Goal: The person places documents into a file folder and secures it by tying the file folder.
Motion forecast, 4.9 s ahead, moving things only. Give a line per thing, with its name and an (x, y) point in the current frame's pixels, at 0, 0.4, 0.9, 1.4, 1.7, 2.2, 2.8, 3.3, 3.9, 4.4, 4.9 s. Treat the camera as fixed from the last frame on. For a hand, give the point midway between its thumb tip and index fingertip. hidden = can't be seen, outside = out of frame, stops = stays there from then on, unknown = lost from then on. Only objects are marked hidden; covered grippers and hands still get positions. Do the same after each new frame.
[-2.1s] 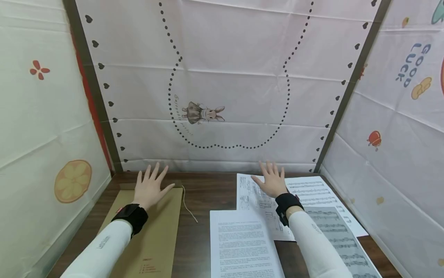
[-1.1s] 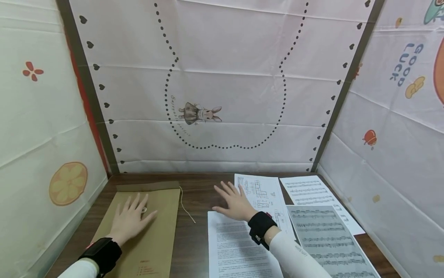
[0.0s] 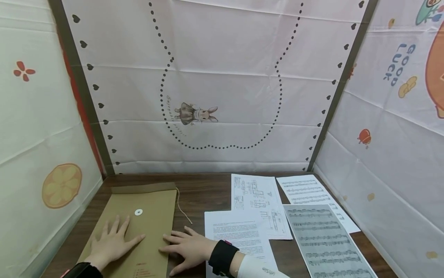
brown string-tie file envelope: (130, 236) (131, 236) (134, 235) (137, 234) (139, 233) (140, 233) (139, 233) (140, 234) (140, 234) (141, 233) (148, 228)
right hand: (157, 259) (155, 264) (155, 269) (154, 273) (153, 274) (160, 253) (187, 209) (193, 205) (190, 207) (193, 201) (200, 197)

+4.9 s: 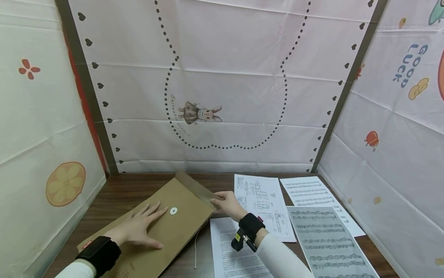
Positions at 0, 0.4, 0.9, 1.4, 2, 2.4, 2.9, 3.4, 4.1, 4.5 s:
brown string-tie file envelope: (151, 229) (157, 227) (162, 225) (163, 226) (165, 228) (164, 229) (164, 229) (162, 226) (159, 222) (159, 222)
left hand: (158, 224) (165, 224) (174, 230) (174, 241) (166, 245) (162, 247) (157, 250) (167, 237) (188, 216) (189, 215)
right hand: (203, 197) (207, 199) (212, 198) (214, 205) (213, 226) (211, 231) (207, 226) (207, 225) (201, 223) (201, 223)

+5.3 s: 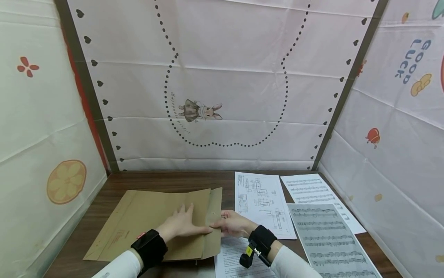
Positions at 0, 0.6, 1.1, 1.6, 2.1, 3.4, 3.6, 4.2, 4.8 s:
left hand: (192, 214) (192, 209) (191, 209) (192, 211) (194, 224) (196, 215) (195, 217) (195, 213) (196, 212)
right hand: (201, 221) (202, 224) (204, 216) (195, 231) (193, 236) (190, 239) (190, 238) (192, 244) (190, 249)

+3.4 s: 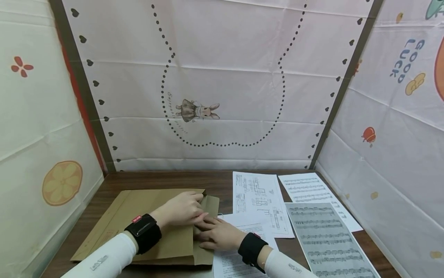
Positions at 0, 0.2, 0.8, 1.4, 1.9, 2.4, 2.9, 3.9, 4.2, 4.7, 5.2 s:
left hand: (194, 215) (193, 217) (193, 213) (194, 212) (194, 214) (178, 223) (175, 223) (192, 243) (203, 258) (213, 271) (217, 273)
right hand: (189, 239) (188, 239) (190, 244) (188, 249) (192, 241) (196, 233) (194, 224) (226, 217) (245, 225) (263, 246) (262, 251)

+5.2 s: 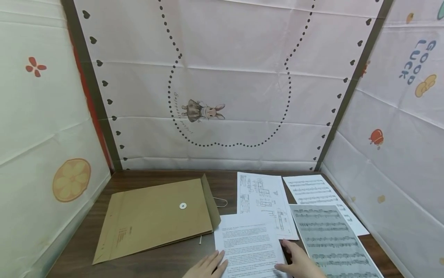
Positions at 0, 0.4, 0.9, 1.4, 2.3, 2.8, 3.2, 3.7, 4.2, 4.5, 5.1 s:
stack of printed text documents: (250, 251) (251, 251) (251, 251) (251, 249) (253, 247) (256, 239) (258, 235) (252, 233) (243, 229) (239, 232) (235, 237)
left hand: (220, 273) (221, 274) (224, 273) (222, 271) (222, 270) (215, 259) (218, 252) (217, 251) (205, 238) (201, 237) (198, 238)
right hand: (266, 252) (266, 252) (266, 250) (268, 246) (267, 242) (272, 234) (274, 231) (269, 227) (261, 225) (259, 220) (257, 220)

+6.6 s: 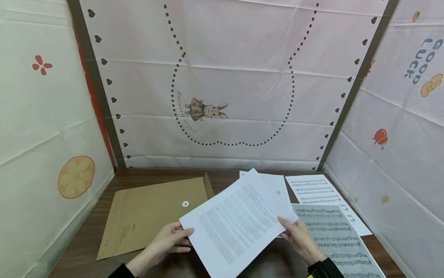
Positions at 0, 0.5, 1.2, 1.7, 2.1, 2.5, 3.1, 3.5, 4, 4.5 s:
stack of printed text documents: (239, 220) (236, 219) (231, 221) (229, 223) (230, 228) (233, 237) (237, 228) (240, 223) (241, 220) (242, 219)
left hand: (187, 228) (195, 231) (192, 228) (188, 229) (185, 233) (185, 239) (176, 222) (166, 212) (161, 214) (161, 216)
right hand: (268, 214) (267, 214) (264, 216) (261, 219) (259, 224) (258, 232) (261, 227) (263, 225) (265, 223) (264, 222)

